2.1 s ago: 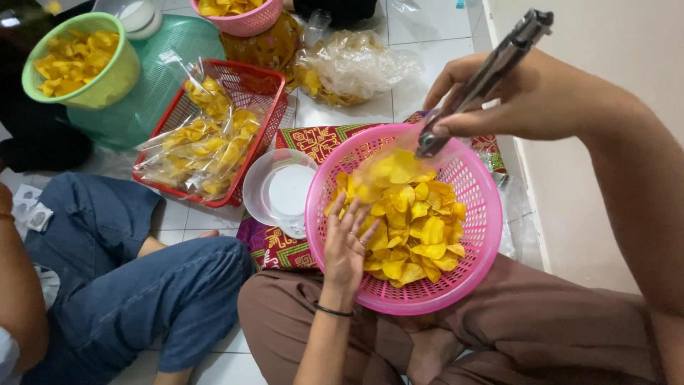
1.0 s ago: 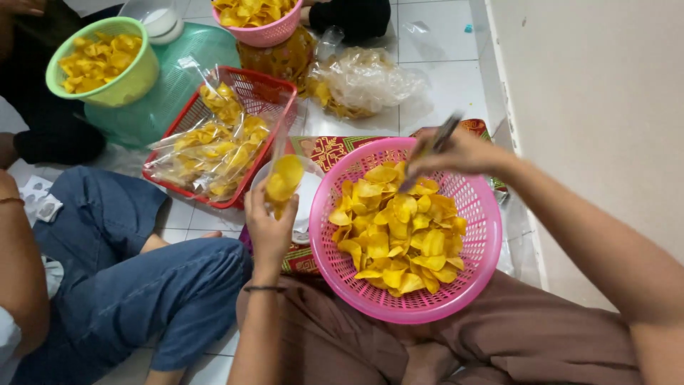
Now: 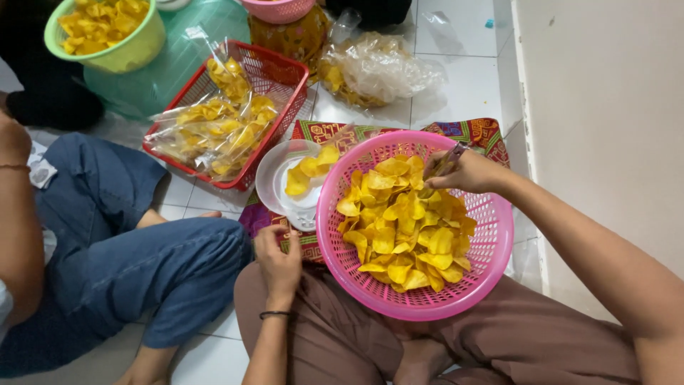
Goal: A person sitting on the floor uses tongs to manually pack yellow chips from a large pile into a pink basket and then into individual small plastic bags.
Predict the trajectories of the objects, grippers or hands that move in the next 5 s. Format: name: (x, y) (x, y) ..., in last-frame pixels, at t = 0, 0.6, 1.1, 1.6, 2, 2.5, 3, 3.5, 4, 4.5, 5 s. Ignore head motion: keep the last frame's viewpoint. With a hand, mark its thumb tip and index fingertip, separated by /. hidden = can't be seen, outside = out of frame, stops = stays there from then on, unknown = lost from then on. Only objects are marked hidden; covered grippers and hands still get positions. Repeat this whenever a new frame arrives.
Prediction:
left hand: (296, 232)/(288, 232) (329, 236)/(315, 219) (334, 246)/(314, 222) (332, 249)/(316, 225) (330, 246)/(316, 226) (328, 246)/(315, 226) (327, 247)/(314, 224) (325, 244)/(315, 225) (327, 237)/(319, 226) (328, 236)/(319, 226) (332, 236)/(326, 231)

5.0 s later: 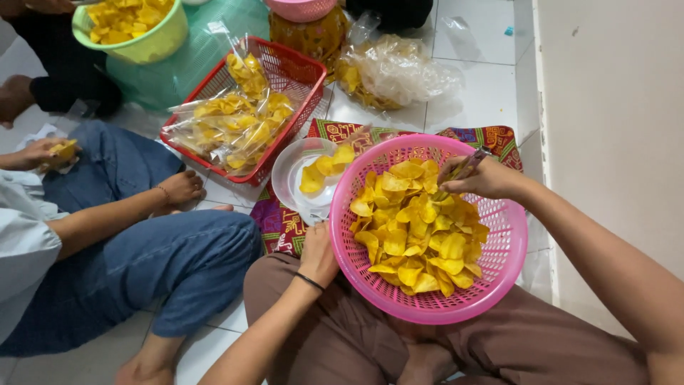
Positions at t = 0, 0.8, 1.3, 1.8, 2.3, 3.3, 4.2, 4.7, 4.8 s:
metal tongs: (462, 170) (459, 170) (456, 173) (454, 172) (454, 171) (471, 154) (509, 104) (507, 110) (499, 124)
small clear bag of chips: (327, 167) (327, 164) (336, 159) (309, 143) (343, 209) (347, 207) (391, 189) (368, 193) (364, 195)
left hand: (342, 233)/(336, 228) (319, 198)/(308, 168) (330, 183)/(317, 157) (323, 164)/(298, 134) (360, 219)/(340, 190) (377, 231)/(355, 201) (392, 224)/(360, 193) (384, 221)/(353, 198) (367, 218)/(358, 200)
right hand: (445, 193)/(442, 181) (442, 192)/(437, 177) (442, 196)/(438, 179) (440, 195)/(435, 182) (440, 194)/(434, 182) (445, 171)/(443, 154) (470, 122)/(461, 120) (472, 135)/(469, 128) (471, 149)/(467, 142)

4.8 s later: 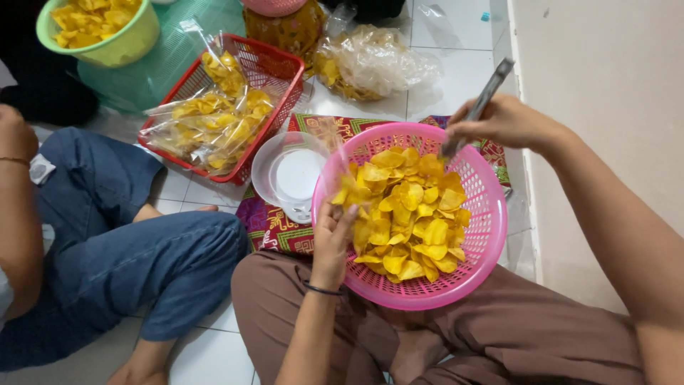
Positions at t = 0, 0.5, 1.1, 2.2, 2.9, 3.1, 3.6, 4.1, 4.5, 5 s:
metal tongs: (476, 109) (467, 123) (423, 144) (465, 94) (425, 156) (407, 183) (401, 177) stops
small clear bag of chips: (347, 187) (344, 212) (344, 214) (389, 199) (354, 221) (357, 218) (382, 222) (364, 226) (219, 172) (212, 135)
left hand: (351, 210)/(343, 193) (348, 212)/(339, 190) (355, 209)/(340, 191) (392, 219)/(362, 191) (377, 226)/(356, 187) (386, 232)/(363, 189) (389, 222)/(392, 206) (349, 209)/(351, 206) (206, 152)/(206, 147) (191, 118)/(196, 116)
right hand: (449, 135)/(446, 129) (441, 151)/(439, 139) (404, 163)/(402, 154) (434, 134)/(438, 123) (407, 186)/(410, 153) (404, 207)/(412, 183) (405, 204)/(404, 175) stops

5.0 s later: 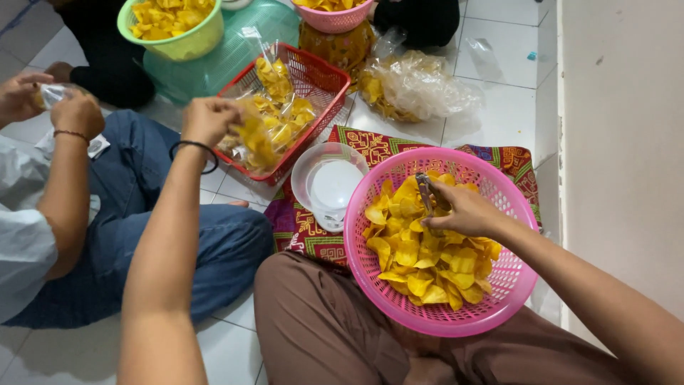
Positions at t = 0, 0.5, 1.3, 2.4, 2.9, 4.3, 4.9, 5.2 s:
metal tongs: (427, 200) (425, 200) (442, 254) (501, 165) (537, 218) (585, 126) (513, 182) (600, 221)
small clear bag of chips: (253, 134) (271, 134) hidden hidden hidden hidden hidden hidden
empty clear plastic bag: hidden hidden hidden hidden hidden (572, 204) (546, 275) (539, 319)
left hand: (237, 115)/(241, 114) (283, 158)/(277, 147) (437, 294)/(414, 222) (423, 260)/(398, 224) (413, 264)/(403, 240) (417, 261)/(407, 240) (455, 250)/(429, 192) (451, 255)/(433, 204)
right hand: (427, 225)/(431, 199) (426, 227)/(430, 201) (418, 299)/(391, 227) (502, 167)/(513, 163) (518, 225)/(528, 226) (590, 157)/(570, 149) (526, 219)/(498, 209) (582, 272)/(548, 259)

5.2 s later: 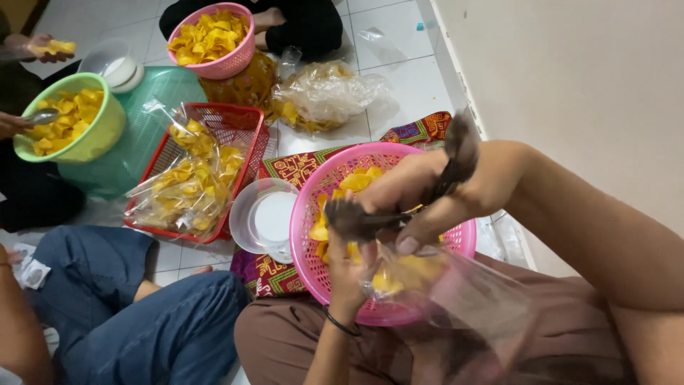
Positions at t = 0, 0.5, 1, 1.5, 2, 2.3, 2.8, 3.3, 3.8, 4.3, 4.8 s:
metal tongs: (411, 198) (409, 88) (476, 98) (457, 140) (448, 135) (391, 86) (324, 186) (330, 198) (340, 150) (359, 124) (458, 47)
empty clear plastic bag: (444, 287) (378, 224) (358, 247) (374, 245) (371, 236) (351, 241) (362, 256) (365, 262) (372, 257) (353, 247) (346, 251)
spare clear plastic bags: hidden (425, 176) (458, 170) (471, 184) (481, 200) hidden hidden hidden hidden hidden hidden
left hand: (380, 249)/(348, 209) (373, 253)/(379, 244) (335, 242)/(346, 235) (377, 256)/(380, 251) (387, 284)/(388, 264) (358, 264)/(348, 234) (376, 274)/(378, 258) (386, 290)/(389, 270) (385, 276)/(385, 272) (355, 254)/(350, 277) (335, 262)/(341, 253)
right hand: (411, 248)/(385, 247) (393, 134)/(372, 122) (495, 123)/(481, 120) (482, 150)/(477, 156) (470, 145)/(470, 150) (378, 112)/(384, 122) (336, 228)/(341, 214) (334, 233)/(353, 227) (341, 187)/(340, 188) (355, 153)/(358, 153) (453, 83)/(457, 82)

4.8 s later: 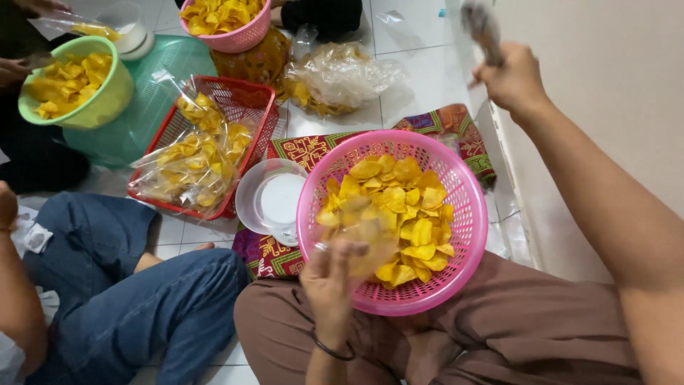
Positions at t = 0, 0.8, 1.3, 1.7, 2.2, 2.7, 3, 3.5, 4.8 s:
metal tongs: (486, 37) (455, 82) (362, 154) (370, 124) (486, 70) (474, 124) (481, 120) (430, 62) (413, 97)
empty clear plastic bag: (358, 237) (351, 231) (369, 217) (350, 206) (319, 236) (322, 235) (345, 234) (397, 263) (372, 193)
left hand: (346, 248)/(352, 240) (330, 236)/(329, 230) (311, 210)/(324, 204) (328, 213)/(332, 214) (271, 232)/(277, 222) (278, 228)/(290, 219) (294, 229)/(305, 220) (375, 245)/(371, 262) (344, 251)/(345, 238)
right hand: (477, 75)/(481, 75) (458, 110)/(477, 110) (378, 193)/(380, 193) (377, 164)/(382, 163) (506, 99)/(506, 100) (484, 152)/(481, 151) (494, 147)/(494, 152) (414, 108)/(434, 114) (425, 123)/(416, 129)

